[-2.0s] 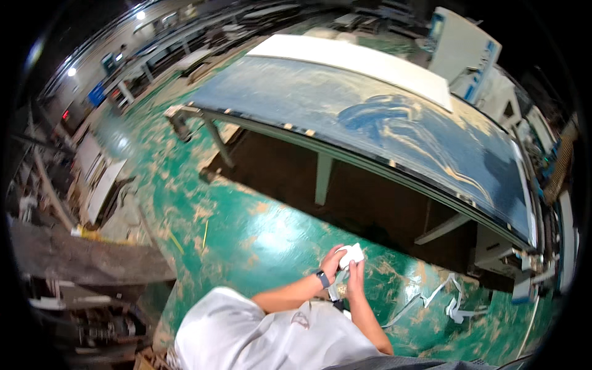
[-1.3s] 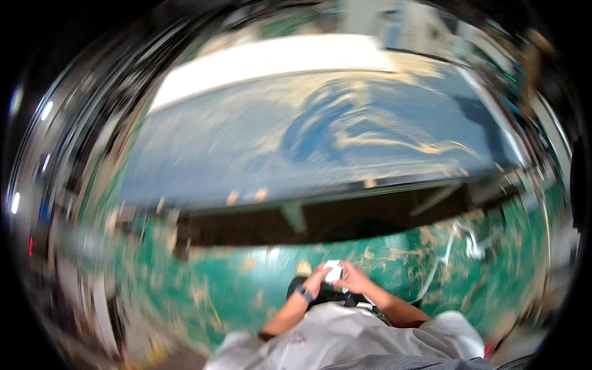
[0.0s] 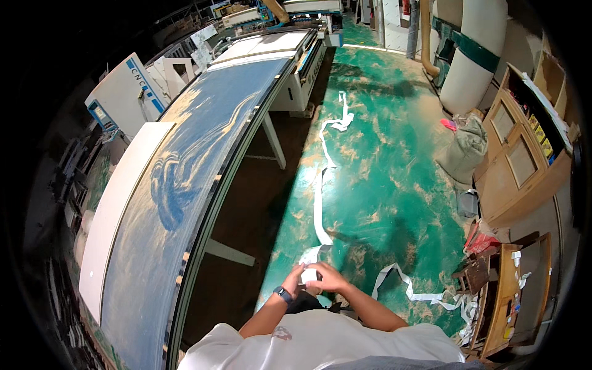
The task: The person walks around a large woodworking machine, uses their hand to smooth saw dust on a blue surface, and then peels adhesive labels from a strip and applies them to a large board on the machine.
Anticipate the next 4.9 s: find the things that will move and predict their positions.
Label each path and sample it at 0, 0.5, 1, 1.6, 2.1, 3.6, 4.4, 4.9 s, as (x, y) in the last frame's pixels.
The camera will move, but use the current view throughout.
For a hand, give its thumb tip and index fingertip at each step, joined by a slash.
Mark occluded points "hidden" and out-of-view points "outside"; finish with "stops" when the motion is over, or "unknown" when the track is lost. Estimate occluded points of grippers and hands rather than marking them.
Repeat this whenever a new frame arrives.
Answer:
roll of white label strip: (310, 273) (261, 297) (246, 306) (329, 275) (344, 211) (348, 58) (338, 41) (320, 36)
left hand: (304, 264)/(310, 264) (255, 294)/(263, 291) (238, 301)/(246, 295) (326, 262)/(332, 266) (341, 203)/(340, 197) (349, 62)/(347, 60) (336, 44)/(337, 44) (320, 42)/(320, 43)
right hand: (308, 282)/(309, 267) (267, 313)/(256, 297) (254, 320)/(249, 303) (334, 285)/(335, 268) (360, 189)/(345, 194) (348, 54)/(346, 56) (336, 25)/(335, 27) (317, 18)/(316, 19)

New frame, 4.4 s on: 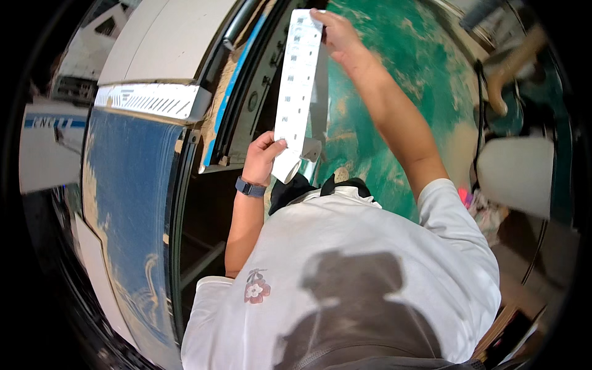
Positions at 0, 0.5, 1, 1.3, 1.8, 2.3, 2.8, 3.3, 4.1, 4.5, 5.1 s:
roll of white label strip: (291, 129) (248, 45) (252, 20) outside outside (222, 16) (206, 33) (189, 37) (178, 43) (207, 21) (201, 24)
small white adhesive label: hidden hidden hidden hidden hidden hidden (159, 7) (133, 33) (142, 16) stops
left hand: (283, 142)/(286, 138) (247, 68)/(250, 69) (255, 54)/(254, 56) (248, 7)/(228, 6) (230, 0)/(231, 1) (216, 19)/(217, 18) (198, 38)/(201, 37) (184, 40)/(186, 41) (170, 47)/(171, 49) (196, 21)/(195, 20) (206, 41)/(208, 40)
right hand: (312, 11)/(305, 14) outside outside outside outside (216, 8)/(214, 9) (160, 7)/(163, 8) (132, 31)/(132, 36) (180, 27)/(173, 25) (205, 1)/(203, 16) outside

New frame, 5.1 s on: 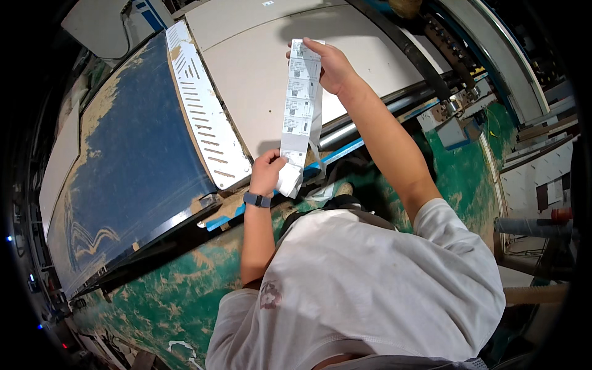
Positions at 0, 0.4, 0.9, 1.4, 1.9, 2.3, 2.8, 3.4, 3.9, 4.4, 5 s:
roll of white label strip: (294, 148) (299, 151) (273, 177) (282, 202) (281, 191) (296, 207) (343, 204) (412, 145) (383, 130) (381, 152) (375, 167)
small white adhesive label: hidden hidden hidden hidden hidden hidden hidden hidden (379, 96) (385, 65) hidden
left hand: (284, 159)/(287, 154) (292, 147)/(295, 144) (264, 180)/(266, 176) (271, 197)/(272, 192) (272, 189)/(267, 179) (291, 217)/(287, 202) (332, 209)/(322, 190) (410, 136)/(408, 133) (379, 129)/(379, 123) (375, 150)/(372, 147) (368, 165)/(365, 160)
right hand: (306, 41)/(290, 48) (307, 45)/(296, 57) (271, 173)/(274, 161) (294, 58)/(289, 61) (274, 136)/(279, 137) (283, 129)/(268, 142) (360, 101)/(341, 107) (420, 98)/(418, 108) (379, 93)/(378, 96) (391, 62)/(385, 61) (317, 110)/(308, 104)

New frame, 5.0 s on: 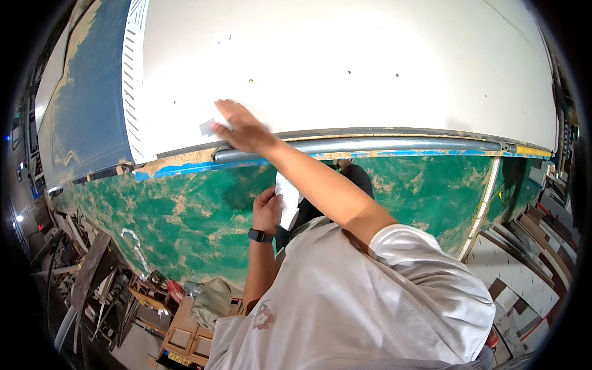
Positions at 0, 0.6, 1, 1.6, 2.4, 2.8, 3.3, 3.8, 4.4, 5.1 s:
roll of white label strip: (287, 203) (268, 196) (273, 193) (274, 179) (278, 188) (282, 186) (285, 187) (285, 184) (273, 198) (257, 191)
left hand: (279, 198)/(283, 188) (260, 192)/(265, 183) (265, 189)/(269, 179) (265, 172)/(259, 151) (272, 182)/(274, 164) (274, 182)/(277, 172) (275, 182)/(279, 175) (276, 181)/(279, 173) (265, 192)/(266, 183) (250, 179)/(254, 172)
right hand: (220, 122)/(227, 98) (272, 143)/(281, 108) (274, 150)/(280, 116) (296, 172)/(289, 144) (304, 149)/(278, 138) (315, 147)/(285, 133) (314, 151)/(292, 139) (312, 148)/(293, 138) (302, 106)/(300, 102) (290, 171)/(292, 170)

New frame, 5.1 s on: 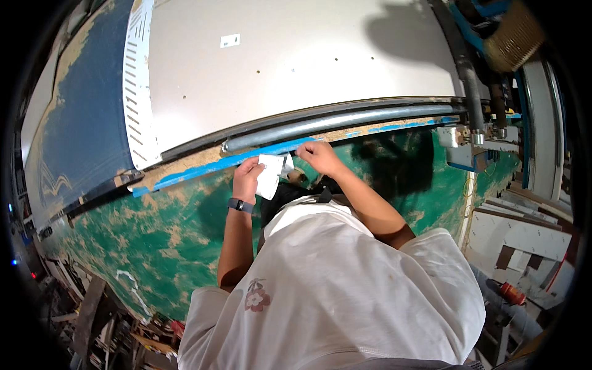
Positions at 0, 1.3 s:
roll of white label strip: (269, 177) (321, 284)
left hand: (261, 166)/(263, 160) (316, 281)/(319, 278)
right hand: (298, 152)/(299, 154) (360, 274)/(356, 264)

